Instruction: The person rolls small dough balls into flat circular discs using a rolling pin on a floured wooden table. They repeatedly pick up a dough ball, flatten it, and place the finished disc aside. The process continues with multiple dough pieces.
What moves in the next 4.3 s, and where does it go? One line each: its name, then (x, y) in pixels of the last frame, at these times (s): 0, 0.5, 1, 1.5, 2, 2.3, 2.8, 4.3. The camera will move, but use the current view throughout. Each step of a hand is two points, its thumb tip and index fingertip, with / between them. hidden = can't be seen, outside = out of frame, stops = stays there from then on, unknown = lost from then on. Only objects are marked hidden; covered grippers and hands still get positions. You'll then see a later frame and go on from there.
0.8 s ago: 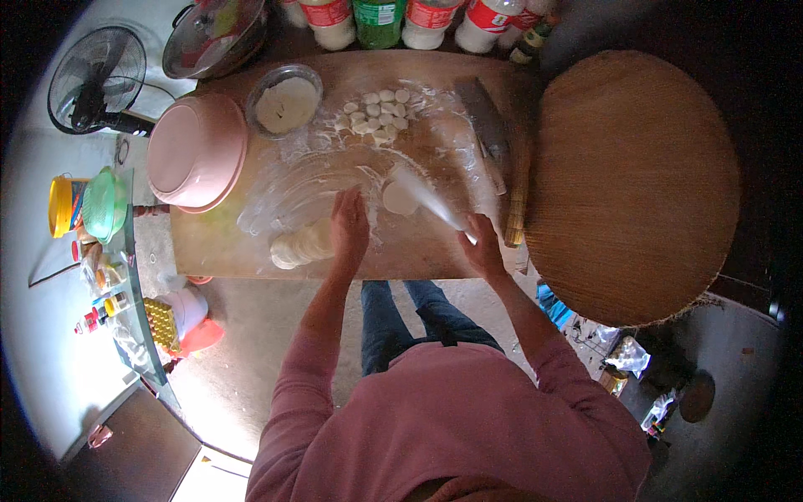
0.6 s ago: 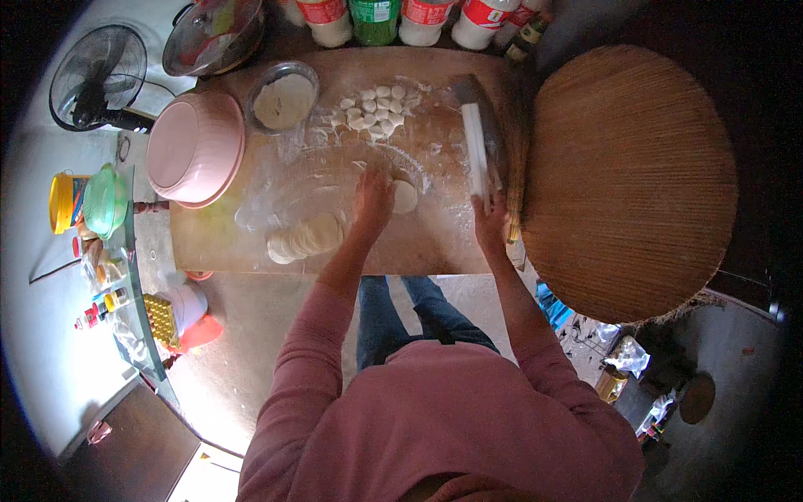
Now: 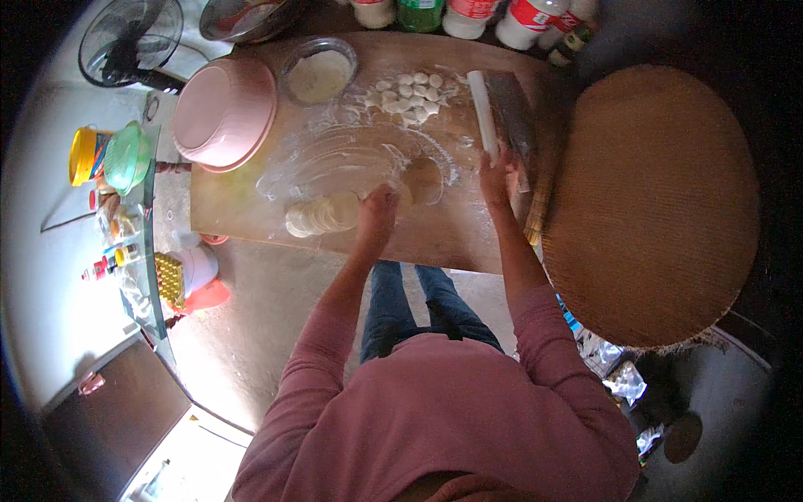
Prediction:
flat round dough disc: (395, 198) (346, 210) hidden hidden hidden hidden hidden hidden
stack of dough discs: (324, 215) (324, 215) (343, 211) (356, 210) (357, 214) (295, 237) (253, 276) (282, 285)
pink plastic basin: (223, 113) (223, 113) (223, 113) (223, 113) (223, 113) (223, 113) (212, 125) (388, 105)
left hand: (395, 197)/(392, 196) (285, 227)/(273, 231) (317, 209)/(305, 215) (364, 213)/(346, 198) (349, 215)/(352, 202) (280, 240)/(292, 221) (243, 278)/(249, 263) (268, 289)/(279, 268)
right hand: (484, 155)/(500, 141) (431, 174)/(433, 157) (377, 202)/(374, 188) (370, 208)/(370, 195) (380, 184)/(381, 184) (285, 138)/(293, 148) (255, 132)/(260, 138) (434, 159)/(430, 165)

